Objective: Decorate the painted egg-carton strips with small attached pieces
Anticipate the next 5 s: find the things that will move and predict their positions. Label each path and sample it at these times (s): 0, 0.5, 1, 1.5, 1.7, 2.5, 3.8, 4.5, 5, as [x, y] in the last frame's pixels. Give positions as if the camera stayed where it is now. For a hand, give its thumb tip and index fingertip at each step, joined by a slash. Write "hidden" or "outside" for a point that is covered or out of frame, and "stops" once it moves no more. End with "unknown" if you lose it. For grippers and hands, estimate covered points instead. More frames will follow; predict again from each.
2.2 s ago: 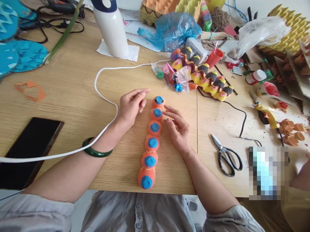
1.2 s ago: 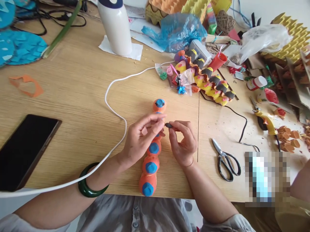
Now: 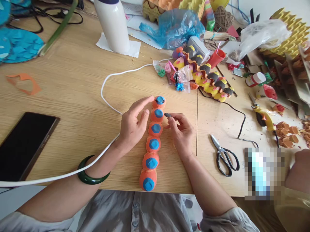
dark gray clay lump: [167, 115] [165, 116] [166, 115] [165, 118] [164, 118] [164, 119] [151, 108] hidden hidden
left hand: [150, 109]/[154, 96] [149, 110]/[155, 97] [154, 111]/[159, 102] [162, 117]/[166, 115] [162, 117]/[165, 115] [164, 119]/[165, 116] [152, 105]/[154, 103] [157, 109]/[158, 104] [156, 109]/[157, 114]
right hand: [168, 117]/[167, 117] [166, 117]/[165, 117] [168, 117]/[166, 117] [166, 120]/[163, 119] [165, 121]/[165, 116] [164, 122]/[164, 122] [171, 116]/[167, 116] [170, 116]/[164, 116] [169, 116]/[164, 116]

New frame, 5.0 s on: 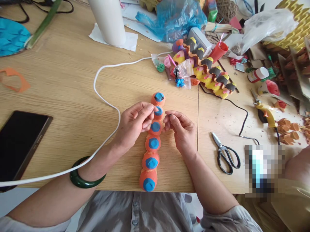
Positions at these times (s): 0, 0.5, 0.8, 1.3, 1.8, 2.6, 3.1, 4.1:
left hand: [156, 106]/[157, 112] [161, 113]/[159, 113] [161, 116]/[164, 116] [162, 117]/[166, 118] [165, 119]/[168, 122] [166, 117]/[165, 123] [162, 111]/[160, 120] [159, 110]/[162, 116]
right hand: [170, 114]/[165, 114] [173, 113]/[166, 123] [171, 114]/[164, 122] [166, 117]/[163, 127] [165, 119]/[162, 128] [162, 120]/[162, 130] [167, 117]/[162, 119] [172, 111]/[163, 115]

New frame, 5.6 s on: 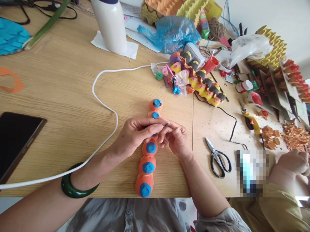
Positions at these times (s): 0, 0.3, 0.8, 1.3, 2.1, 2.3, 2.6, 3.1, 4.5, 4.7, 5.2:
tiny dark clay piece: [167, 124] [167, 125] [166, 122] [161, 124] [158, 121] hidden hidden hidden hidden hidden hidden
left hand: [164, 126]/[167, 123] [165, 126]/[171, 123] [163, 123]/[167, 120] [161, 122]/[164, 125] [157, 118]/[161, 120] [154, 115]/[158, 114] [147, 110]/[151, 104] [152, 116]/[157, 113] [153, 115]/[161, 109] [159, 119]/[163, 116] [166, 129]/[165, 127]
right hand: [174, 128]/[159, 120] [172, 126]/[156, 124] [168, 121]/[156, 125] [162, 129]/[158, 119] [164, 124]/[160, 124] [165, 122]/[163, 129] [167, 120]/[163, 128] [168, 118]/[165, 128] [166, 121]/[164, 129] [166, 119]/[164, 129] [165, 121]/[165, 136]

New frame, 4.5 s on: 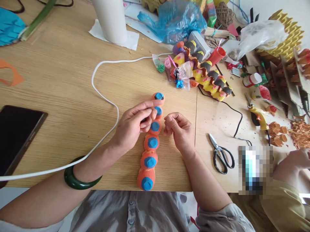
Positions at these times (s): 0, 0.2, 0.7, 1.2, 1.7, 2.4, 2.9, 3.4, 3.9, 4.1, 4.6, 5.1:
left hand: [154, 109]/[163, 102] [161, 113]/[165, 110] [168, 123]/[167, 122] [164, 118]/[166, 120] [165, 118]/[164, 118] [161, 113]/[160, 114] [158, 112]/[159, 111] [161, 115]/[162, 115] [165, 121]/[166, 114] [165, 119]/[166, 117] [167, 121]/[166, 116] [164, 117]/[163, 119]
right hand: [168, 115]/[166, 124] [169, 114]/[166, 124] [167, 115]/[168, 131] [167, 115]/[163, 126] [170, 114]/[164, 127] [177, 111]/[164, 119] [174, 115]/[158, 117] [165, 118]/[162, 117] [168, 115]/[165, 121] [167, 116]/[164, 122] [167, 115]/[165, 124] [167, 115]/[161, 123]

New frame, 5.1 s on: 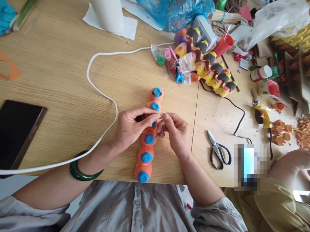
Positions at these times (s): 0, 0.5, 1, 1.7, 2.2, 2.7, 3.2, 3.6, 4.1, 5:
left hand: [160, 115]/[159, 116] [162, 116]/[159, 116] [161, 115]/[161, 114] [161, 115]/[161, 114] [159, 114]/[159, 113] [160, 115]/[160, 115] [159, 114]/[158, 114] [159, 114]/[160, 113] [158, 112]/[158, 118] [156, 109]/[155, 118]
right hand: [163, 112]/[158, 120] [161, 114]/[160, 124] [162, 112]/[161, 123] [162, 113]/[159, 121] [168, 110]/[160, 121] [170, 109]/[161, 119] [168, 110]/[162, 116] [165, 113]/[160, 111] [164, 113]/[159, 112] [161, 114]/[161, 115]

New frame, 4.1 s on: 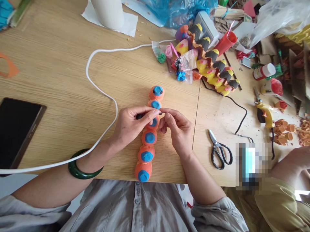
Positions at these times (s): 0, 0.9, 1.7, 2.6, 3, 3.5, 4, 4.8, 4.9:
tiny dark clay piece: [160, 113] [159, 112] [159, 113] [159, 113] [163, 110] [165, 96] [161, 94] stops
left hand: [159, 110]/[158, 116] [157, 108]/[155, 116] [156, 108]/[150, 123] [156, 110]/[154, 122] [153, 105]/[155, 115] [150, 98]/[150, 79] [151, 96]/[155, 81] [153, 97]/[158, 86] [153, 97]/[158, 86]
right hand: [165, 112]/[159, 111] [162, 113]/[162, 114] [161, 114]/[161, 114] [160, 115]/[161, 115] [163, 110]/[164, 113] [165, 95]/[165, 101] [159, 95]/[159, 98] stops

